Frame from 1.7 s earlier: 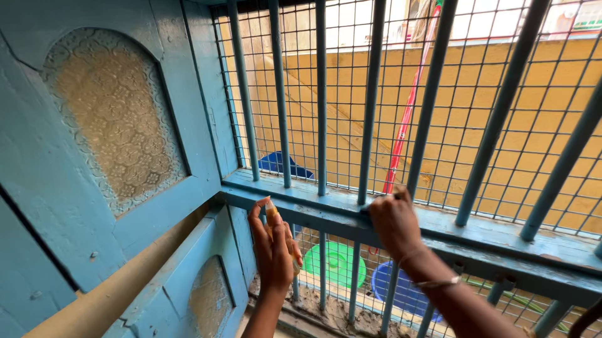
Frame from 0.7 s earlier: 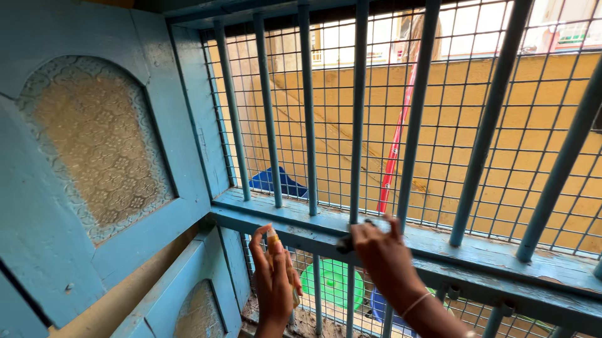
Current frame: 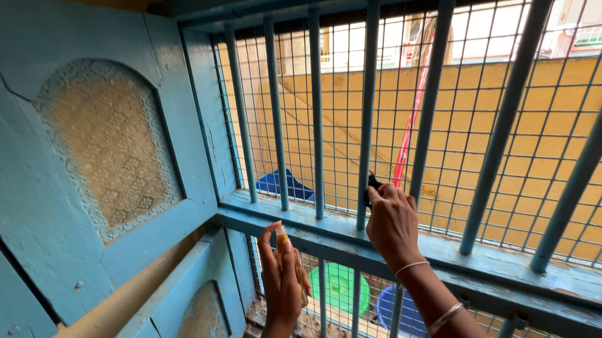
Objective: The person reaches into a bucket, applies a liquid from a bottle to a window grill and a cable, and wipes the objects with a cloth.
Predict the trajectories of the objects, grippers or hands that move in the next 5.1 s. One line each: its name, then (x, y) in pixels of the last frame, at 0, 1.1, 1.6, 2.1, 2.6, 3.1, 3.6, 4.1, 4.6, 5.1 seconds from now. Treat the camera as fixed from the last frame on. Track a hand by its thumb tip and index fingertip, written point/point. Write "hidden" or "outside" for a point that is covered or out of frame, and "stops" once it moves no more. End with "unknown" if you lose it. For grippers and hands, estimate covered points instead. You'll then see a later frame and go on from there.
small spray bottle: (291, 259) (300, 271) (290, 266) (285, 265) (284, 269) (315, 272) (331, 268) (360, 265) (395, 243) (395, 244)
black cloth: (373, 188) (378, 223) (334, 205) (337, 206) (330, 208) (440, 237) (362, 240) (460, 260) (464, 262) (467, 265)
left hand: (284, 244)/(282, 227) (293, 254)/(292, 233) (282, 249)/(280, 230) (277, 250)/(275, 229) (274, 254)/(272, 231) (309, 256)/(306, 231) (328, 254)/(323, 230) (362, 246)/(360, 228) (399, 231)/(394, 218) (401, 233)/(393, 217)
right hand: (378, 204)/(370, 189) (397, 237)/(371, 224) (350, 214)/(358, 203) (309, 233)/(348, 218) (300, 235)/(332, 223) (427, 249)/(438, 241) (374, 247)/(366, 248) (459, 281)/(455, 272) (463, 289)/(457, 273) (462, 289)/(455, 274)

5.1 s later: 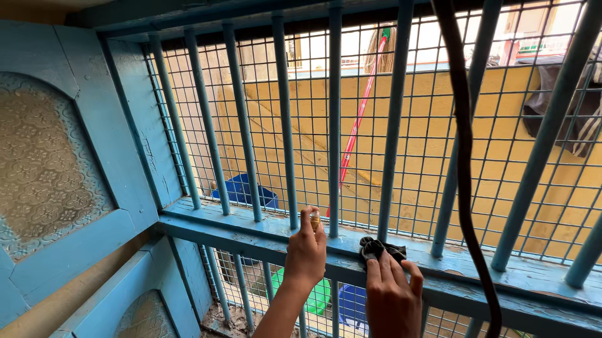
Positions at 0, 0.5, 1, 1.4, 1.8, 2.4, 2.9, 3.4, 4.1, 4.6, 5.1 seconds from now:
small spray bottle: (315, 235) (306, 235) (305, 237) (302, 234) (302, 238) (300, 234) (293, 240) (259, 252) (277, 258) (293, 259) (268, 257)
black cloth: (381, 251) (354, 229) (341, 227) (363, 212) (340, 225) (337, 217) (345, 225) (348, 223) (353, 204) (342, 231) (316, 225)
left hand: (320, 224)/(315, 210) (308, 219)/(307, 209) (305, 220)/(305, 210) (303, 218)/(303, 208) (302, 219)/(301, 208) (301, 218)/(302, 209) (285, 219)/(289, 210) (247, 222)/(254, 214) (265, 228)/(269, 216) (282, 229)/(287, 217) (257, 226)/(261, 214)
right hand: (376, 273)/(371, 259) (345, 254)/(349, 248) (355, 246)/(344, 236) (362, 226)/(354, 214) (352, 235)/(339, 215) (333, 233)/(340, 213) (322, 219)/(329, 224) (316, 232)/(323, 240) (356, 224)/(358, 215) (338, 249)/(334, 245) (322, 256)/(316, 243)

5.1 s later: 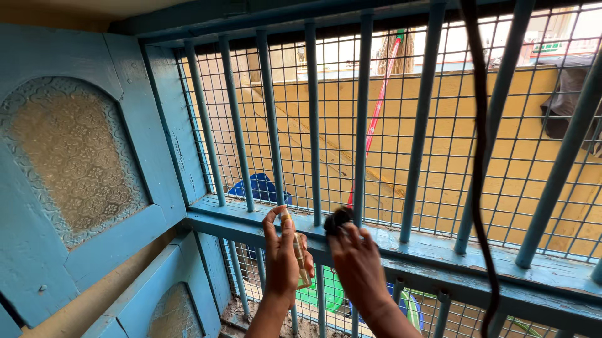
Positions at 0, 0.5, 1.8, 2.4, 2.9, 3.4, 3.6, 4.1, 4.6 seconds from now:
small spray bottle: (297, 249) (324, 259) (290, 261) (256, 262) (259, 265) (263, 258) (258, 255) (259, 253) (252, 252)
black cloth: (339, 221) (406, 248) (382, 240) (263, 221) (405, 250) (311, 225) (297, 222) (305, 232) (299, 222)
left hand: (287, 220)/(289, 209) (316, 230)/(319, 218) (291, 244)/(290, 231) (254, 244)/(252, 231) (258, 249)/(259, 234) (263, 247)/(264, 233) (260, 248)/(259, 234) (258, 242)/(260, 227) (249, 240)/(249, 227)
right hand: (345, 249)/(339, 238) (405, 270)/(401, 258) (393, 259)/(397, 262) (281, 233)/(288, 241) (417, 267)/(418, 274) (326, 238)/(326, 239) (312, 238)/(315, 238) (331, 243)/(333, 247) (314, 240)/(315, 241)

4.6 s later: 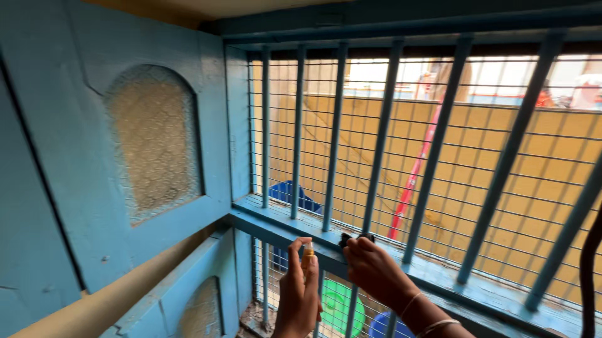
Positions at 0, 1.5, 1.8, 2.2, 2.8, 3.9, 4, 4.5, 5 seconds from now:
small spray bottle: (309, 267) (416, 297) (442, 310) (451, 312) (436, 305) (420, 294) (419, 296) (415, 295) (379, 284)
black cloth: (354, 241) (560, 326) (577, 336) outside (530, 321) (532, 321) (532, 321) outside (419, 270)
left hand: (309, 254)/(307, 240) (422, 281)/(416, 262) (449, 296)/(443, 276) (457, 303)/(449, 280) (441, 296)/(434, 276) (426, 282)/(422, 265) (425, 283)/(421, 266) (420, 283)/(418, 268) (380, 275)/(378, 259)
right hand: (368, 263)/(370, 265) (576, 329)/(569, 304) outside/(601, 332) outside (530, 336)/(539, 329) outside outside/(532, 323) outside (433, 285)/(427, 272)

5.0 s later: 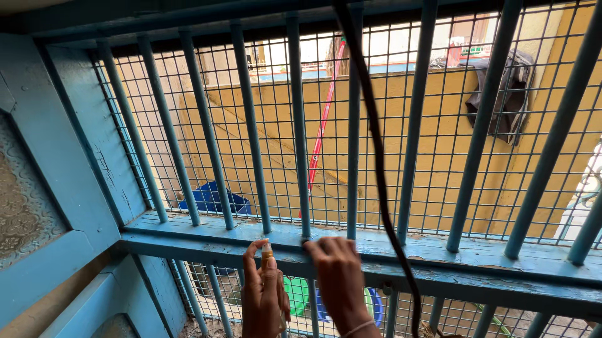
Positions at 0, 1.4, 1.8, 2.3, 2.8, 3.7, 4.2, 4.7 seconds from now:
small spray bottle: (270, 270) (251, 276) (253, 280) (275, 282) (287, 279) (308, 282) (349, 241) (347, 234)
black cloth: (307, 244) (339, 236) (340, 231) (346, 231) (356, 238) (377, 254) (403, 259) (390, 249)
left hand: (267, 262)/(267, 245) (245, 258)/(246, 238) (246, 259)/(246, 239) (265, 259)/(265, 242) (279, 260)/(281, 243) (302, 259)/(301, 239) (353, 232)/(348, 217) (352, 228)/(346, 211)
right hand: (320, 254)/(314, 243) (336, 227)/(338, 225) (340, 228)/(343, 234) (337, 243)/(339, 233) (347, 252)/(353, 262) (383, 265)/(376, 251) (406, 272)/(404, 257) (391, 265)/(388, 253)

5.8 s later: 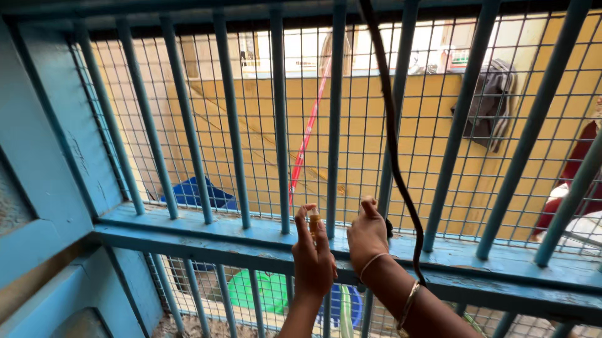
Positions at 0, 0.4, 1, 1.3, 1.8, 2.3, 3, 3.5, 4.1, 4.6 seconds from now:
small spray bottle: (318, 238) (315, 236) (311, 239) (315, 241) (314, 255) (284, 277) (362, 306) outside (369, 278) (350, 284)
black cloth: (388, 229) (383, 228) (410, 263) (419, 269) (358, 258) (435, 267) outside (428, 311) (555, 271) (535, 278)
dark cable: (393, 150) (393, 150) (393, 150) (393, 150) (393, 150) (393, 150) (352, 166) (296, 151) (231, 167) (231, 167)
left hand: (318, 221)/(316, 206) (317, 223)/(313, 206) (313, 224)/(311, 207) (316, 225)/(314, 207) (316, 239)/(315, 219) (288, 266)/(284, 244) (374, 285)/(355, 238) (440, 329)/(381, 249) (368, 262)/(366, 248) (352, 268)/(344, 252)
right hand: (380, 249)/(377, 235) (368, 243)/(374, 245) (410, 269)/(415, 269) (417, 286)/(428, 270) (360, 266)/(363, 266) (439, 274)/(437, 278) (323, 325)/(323, 321) outside (558, 287)/(563, 275) (540, 298)/(546, 281)

